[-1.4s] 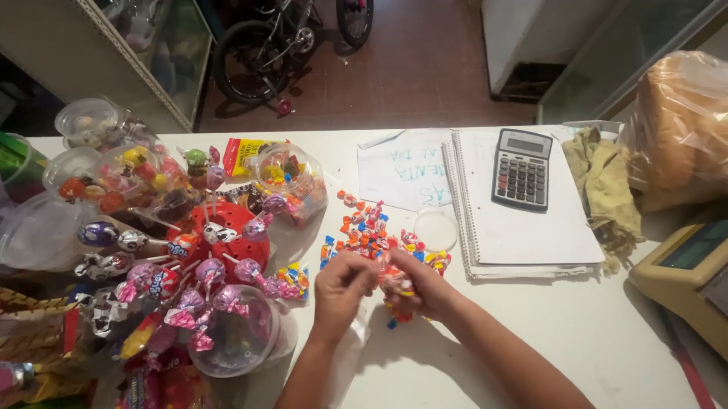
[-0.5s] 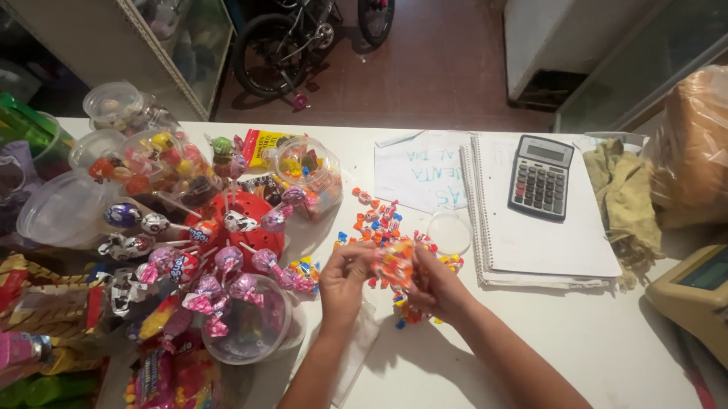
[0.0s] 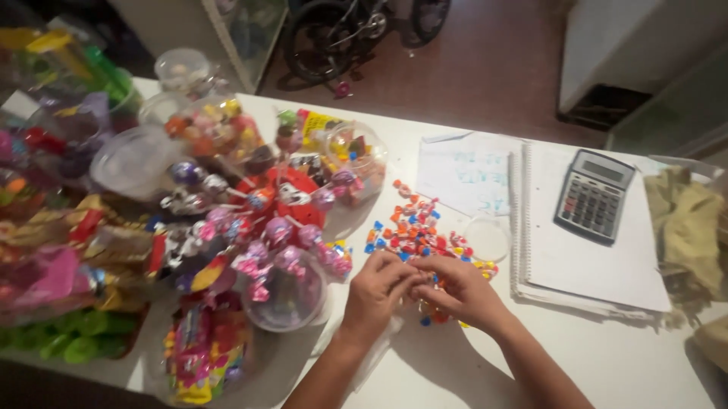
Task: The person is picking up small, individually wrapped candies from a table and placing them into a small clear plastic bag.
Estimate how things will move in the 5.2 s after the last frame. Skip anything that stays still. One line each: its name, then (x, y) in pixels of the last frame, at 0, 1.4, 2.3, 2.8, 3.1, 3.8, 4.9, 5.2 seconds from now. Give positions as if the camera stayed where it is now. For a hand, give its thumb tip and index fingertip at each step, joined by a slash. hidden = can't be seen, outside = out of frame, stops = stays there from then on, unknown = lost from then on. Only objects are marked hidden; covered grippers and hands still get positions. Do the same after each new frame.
small clear bag filled with candies: (414, 278) (341, 240) stops
stack of empty clear plastic bags: (370, 347) (369, 325) (391, 283) (384, 286) (393, 295) (548, 241) (549, 243) (566, 252)
single small clear plastic bag: hidden hidden hidden hidden hidden hidden (529, 201) (482, 239)
left hand: (417, 278)/(419, 272) (394, 350)/(376, 314) (413, 291)/(399, 258) (403, 305)/(372, 250) (409, 320)/(389, 264) (544, 226)/(541, 208) (532, 194)/(533, 192) (473, 224)/(474, 225)
right hand: (415, 288)/(407, 270) (354, 235)/(346, 230) (418, 297)/(426, 262) (432, 290)/(441, 266) (447, 315)/(452, 283) (579, 265)/(580, 248) (583, 260)/(604, 245) (529, 258)/(548, 226)

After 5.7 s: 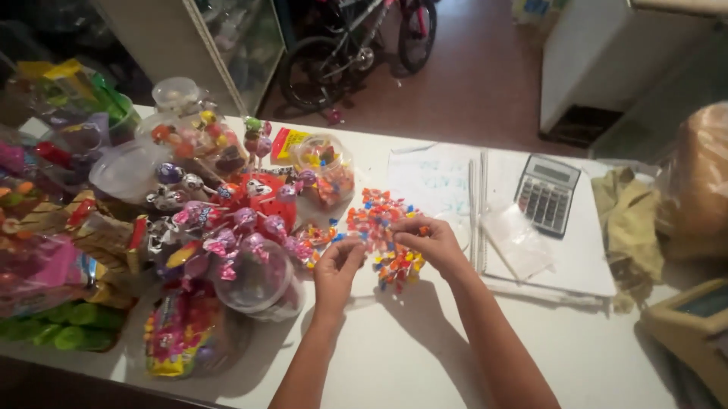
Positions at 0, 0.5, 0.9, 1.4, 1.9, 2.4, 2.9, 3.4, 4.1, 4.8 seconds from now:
single small clear plastic bag: (373, 236) (377, 233) (374, 237) (373, 242) (376, 238) (380, 241) (374, 239) (370, 249) (365, 249) (373, 245)
left hand: (362, 246)/(360, 243) (372, 238)/(365, 229) (363, 238)/(364, 234) (365, 240)/(366, 244) (366, 240)/(368, 247) (367, 244)/(368, 255) (372, 242)/(373, 247) (386, 266)/(363, 222) (375, 255)/(361, 223) (385, 260)/(368, 229)
right hand: (395, 228)/(392, 216) (388, 238)/(394, 223) (388, 241)/(393, 232) (387, 247)/(390, 236) (385, 241)/(387, 240) (400, 229)/(396, 241) (391, 230)/(384, 236) (379, 251)/(388, 254) (366, 263)/(371, 242) (388, 246)/(383, 220)

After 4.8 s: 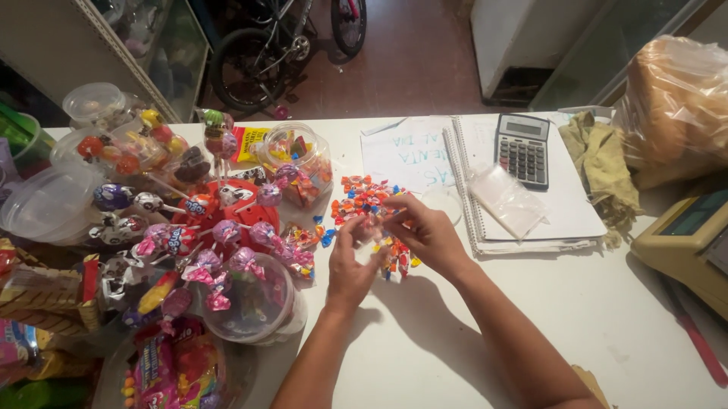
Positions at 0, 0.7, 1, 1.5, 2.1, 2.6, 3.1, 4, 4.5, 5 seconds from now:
single small clear plastic bag: (373, 233) (376, 230) (377, 230) (376, 230) (378, 231) (377, 249) (373, 258) (373, 254) (364, 251) (367, 249)
left hand: (390, 247)/(364, 217) (371, 234)/(360, 231) (369, 233)/(358, 235) (371, 234)/(359, 236) (378, 240)/(367, 236) (400, 258)/(384, 219) (380, 259)/(387, 221) (386, 241)/(370, 231) (377, 243)/(352, 242) (364, 235)/(358, 237)
right hand: (391, 230)/(381, 204) (390, 220)/(388, 199) (390, 222)/(390, 199) (395, 221)/(394, 192) (395, 225)/(388, 192) (390, 242)/(374, 212) (383, 254)/(376, 250) (384, 248)/(377, 251) (392, 246)/(374, 253) (373, 265)/(367, 252)

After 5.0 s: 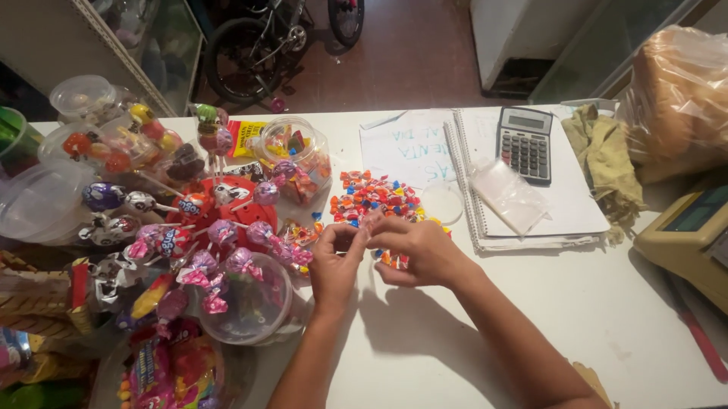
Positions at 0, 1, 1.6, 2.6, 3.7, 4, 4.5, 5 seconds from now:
single small clear plastic bag: (367, 247) (369, 253) (368, 255) (368, 262) stops
orange wrapped candy: hidden hidden hidden (402, 236) (378, 238) stops
right hand: (374, 264)/(367, 250) (390, 232)/(374, 228) (389, 230)/(374, 228) (397, 235)/(403, 228) (391, 243)/(370, 221) (416, 229)/(411, 218) (416, 244)/(417, 236) (419, 230)/(411, 228)

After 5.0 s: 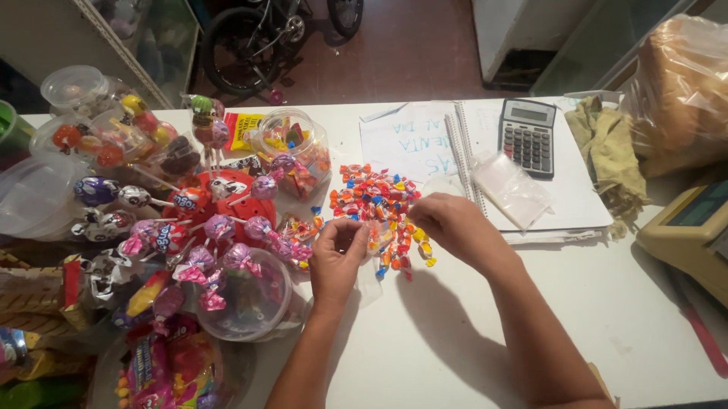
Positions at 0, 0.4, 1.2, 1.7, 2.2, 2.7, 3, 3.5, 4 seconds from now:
yellow wrapped candy: (409, 216) (373, 235) (372, 237) hidden hidden hidden hidden hidden hidden
yellow wrapped candy: hidden hidden hidden hidden hidden (421, 228) (422, 223) (429, 218) (400, 204)
right hand: (419, 224)/(411, 223) (394, 239)/(375, 225) (427, 247)/(422, 222) (387, 234)/(368, 223) (405, 211)/(388, 195) (423, 239)/(428, 230) (426, 233)/(434, 232) (426, 228)/(428, 217) (405, 211)/(397, 207)

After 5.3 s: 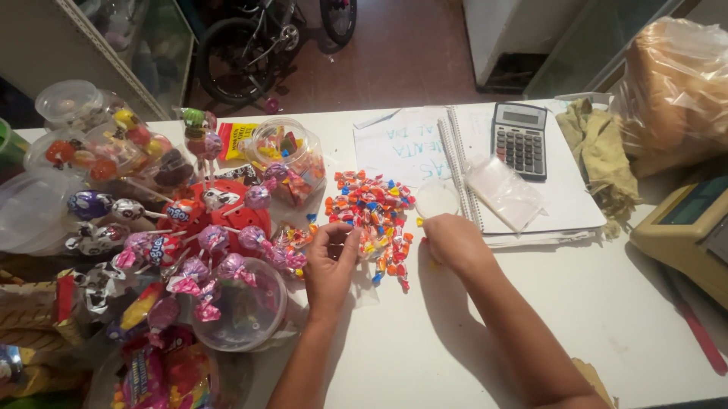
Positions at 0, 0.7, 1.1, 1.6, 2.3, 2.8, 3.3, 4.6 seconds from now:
single small clear plastic bag: (365, 260) (360, 260) (362, 257) (361, 257) (372, 248) (370, 257) (374, 257) (383, 251)
left hand: (359, 233)/(352, 230) (352, 234)/(348, 230) (357, 232)/(352, 229) (354, 231)/(350, 226) (356, 230)/(347, 219) (385, 254)/(379, 236) (389, 253)/(378, 242) (358, 240)/(367, 229)
right hand: (434, 244)/(433, 240) (378, 245)/(372, 240) (371, 246)/(367, 235) (382, 252)/(376, 245) (380, 239)/(384, 237) (374, 254)/(371, 253) (378, 247)/(368, 243) (394, 218)/(391, 213)

